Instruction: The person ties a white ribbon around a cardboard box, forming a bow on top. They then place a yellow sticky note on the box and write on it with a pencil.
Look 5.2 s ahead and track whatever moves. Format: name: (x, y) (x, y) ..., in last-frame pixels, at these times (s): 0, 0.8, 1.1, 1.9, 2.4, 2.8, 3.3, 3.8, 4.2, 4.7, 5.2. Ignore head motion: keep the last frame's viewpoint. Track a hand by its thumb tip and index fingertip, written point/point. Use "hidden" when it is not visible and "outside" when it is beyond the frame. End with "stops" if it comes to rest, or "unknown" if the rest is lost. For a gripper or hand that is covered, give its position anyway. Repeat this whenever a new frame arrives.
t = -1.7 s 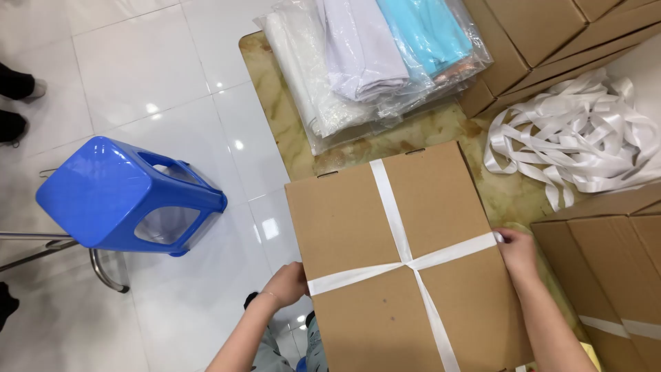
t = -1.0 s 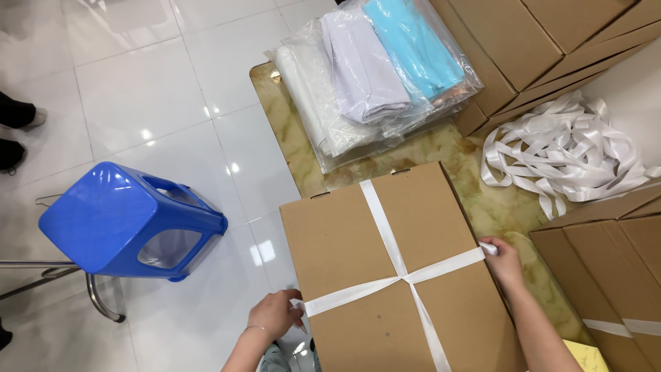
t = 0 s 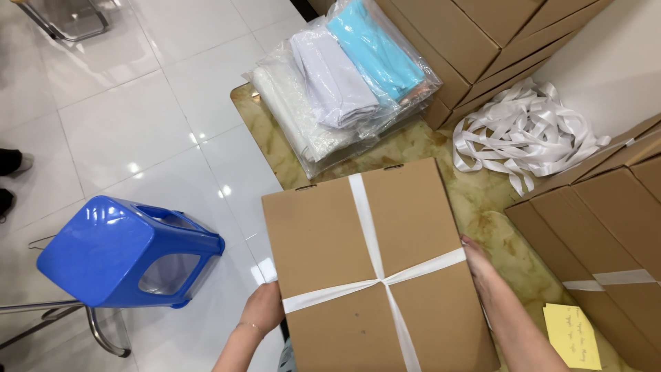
flat brown cardboard box: (380, 281) (427, 259) (422, 254) (424, 249) stops
white satin ribbon: (382, 280) (431, 261) (429, 256) (441, 265) (438, 258) (429, 223) (425, 222) (432, 201) (453, 191) (437, 238) (439, 237)
left hand: (283, 301)/(283, 302) (312, 187)/(324, 193) (325, 200)/(333, 211) (288, 170)/(290, 173) (434, 123)/(412, 135) (310, 176)/(295, 167) (326, 176)/(324, 178) (408, 167)/(399, 175) (524, 169)/(509, 188) (386, 219)/(379, 229) (435, 231)/(427, 242)
right hand: (450, 246)/(447, 235) (539, 252)/(536, 249) (507, 283)/(505, 278) outside (361, 213)/(375, 189) (385, 196)/(389, 191) (369, 224)/(366, 222) (415, 173)/(405, 171) (527, 191)/(510, 183) (481, 271)/(473, 262) (452, 248)/(464, 243)

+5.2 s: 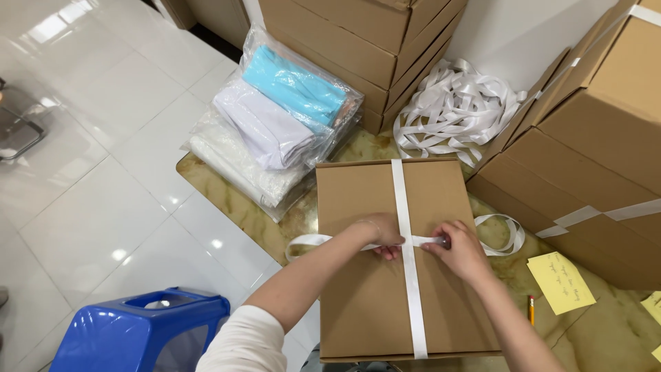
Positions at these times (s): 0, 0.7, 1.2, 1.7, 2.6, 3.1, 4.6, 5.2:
white satin ribbon: (408, 242) (403, 250) (398, 251) (399, 251) (426, 254) (415, 242) (413, 267) (416, 262)
left hand: (401, 239)/(397, 252) (445, 273)/(432, 238) (463, 283)/(444, 242) (482, 285)/(478, 247) (575, 266)/(579, 251) (614, 223)/(613, 228) (303, 275)/(306, 293) (429, 259)/(432, 272)
right hand: (424, 247)/(433, 238) (513, 243)/(517, 245) (504, 242)/(508, 260) (567, 270)/(557, 279) (607, 216)/(607, 223) outside (416, 269)/(415, 270) (441, 278)/(437, 275)

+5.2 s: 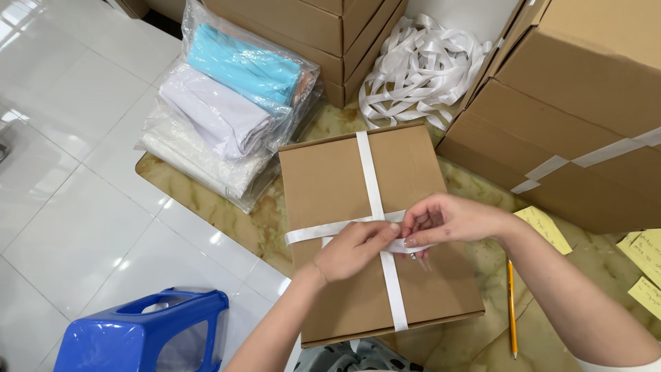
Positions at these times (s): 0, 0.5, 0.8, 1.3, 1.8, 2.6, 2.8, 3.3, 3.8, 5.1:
white satin ribbon: (382, 234) (383, 234) (375, 228) (381, 220) (380, 224) (378, 223) (379, 225) (375, 212) (380, 222) (384, 219)
left hand: (392, 229)/(399, 242) (356, 244)/(353, 261) (340, 235)/(339, 250) (348, 252)/(344, 272) (362, 236)/(354, 234) (262, 236)/(259, 234) (259, 234)/(255, 233) (264, 186)/(257, 192) (262, 283)/(263, 271) (352, 231)/(353, 242)
right hand: (409, 246)/(405, 244) (406, 245)/(399, 244) (381, 230)/(378, 227) (458, 233)/(458, 240) (419, 228)/(420, 231) (454, 203)/(452, 191) (447, 205)/(455, 205) (460, 172)/(462, 171) (466, 209)/(450, 211) (456, 199)/(454, 198)

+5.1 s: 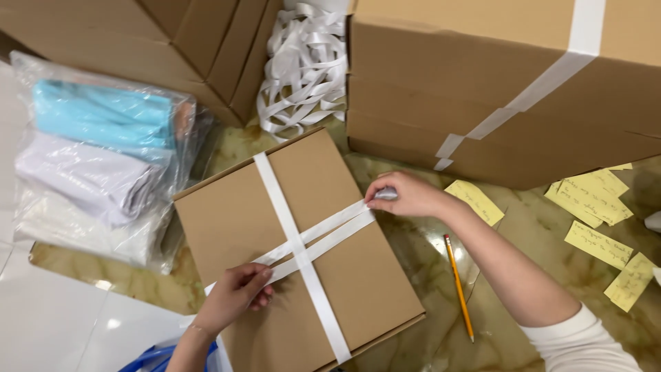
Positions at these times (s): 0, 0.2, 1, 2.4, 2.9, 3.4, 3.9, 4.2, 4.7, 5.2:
white satin ribbon: (299, 249) (300, 249) (299, 248) (295, 246) (296, 251) (293, 245) (296, 255) (265, 277) (242, 285) (235, 303)
left hand: (268, 272)/(274, 282) (275, 275)/(279, 277) (282, 264)/(281, 261) (251, 274)/(258, 262) (279, 266)/(276, 256) (254, 266)/(251, 281) (242, 274)/(236, 301) (201, 278)/(182, 310) (147, 277)/(167, 261) outside/(227, 360)
right hand: (368, 205)/(367, 204) (378, 201)/(373, 205) (365, 230)/(372, 221) (369, 229)/(369, 218) (377, 213)/(390, 216) (366, 181)/(365, 173) (394, 208)/(392, 206) (354, 212)/(358, 218) (236, 270)/(234, 263) (244, 291)/(243, 282)

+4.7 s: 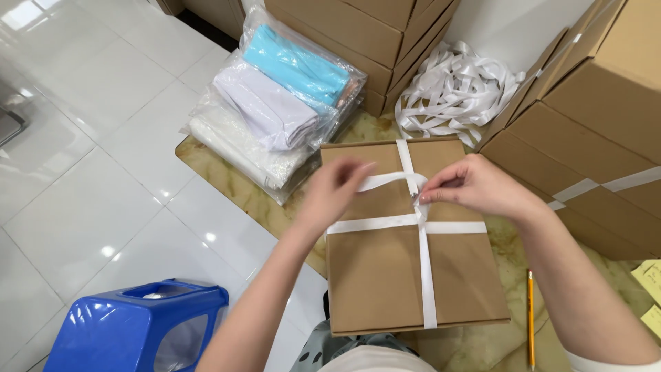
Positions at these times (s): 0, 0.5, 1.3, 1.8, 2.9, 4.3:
flat brown cardboard box: (411, 234) (404, 231) (407, 244) (415, 233) (420, 238) (441, 250)
white satin ribbon: (420, 215) (426, 221) (398, 245) (415, 229) (423, 228) (438, 238)
left hand: (378, 174)/(367, 176) (334, 310)/(315, 292) (317, 202)/(317, 190) (299, 255)/(293, 252) (418, 318)/(386, 314) (428, 261)/(401, 233)
right hand: (423, 202)/(419, 197) (444, 213)/(438, 208) (416, 214)/(415, 207) (453, 167)/(450, 168) (452, 170)/(448, 162) (466, 171)/(459, 164)

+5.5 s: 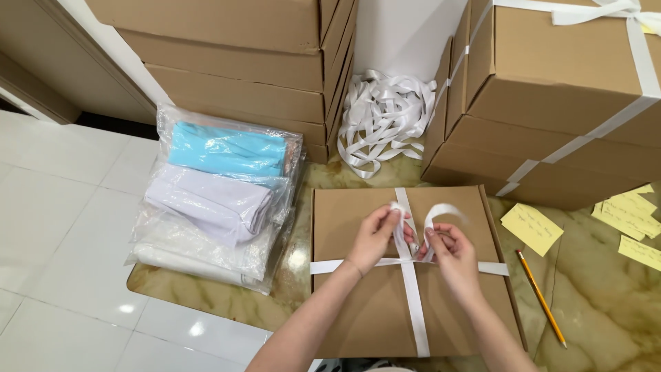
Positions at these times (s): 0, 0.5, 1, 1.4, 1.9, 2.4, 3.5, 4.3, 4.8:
white satin ribbon: (407, 256) (399, 258) (406, 261) (408, 252) (409, 260) (409, 265) (415, 268) (420, 273) (419, 275)
left hand: (399, 213)/(410, 218) (421, 229)/(429, 220) (404, 229)/(415, 205) (402, 220)/(407, 220) (343, 242)/(345, 247) (333, 240)/(335, 247) (401, 275)/(386, 265) (410, 288)/(400, 301) (396, 273)/(387, 289)
right hand: (429, 232)/(427, 231) (427, 227)/(430, 236) (424, 248)/(426, 255) (439, 244)/(430, 234) (486, 276)/(485, 273) (484, 305)/(485, 299) (431, 296)/(444, 293) (442, 306)/(451, 325) (450, 302)/(454, 320)

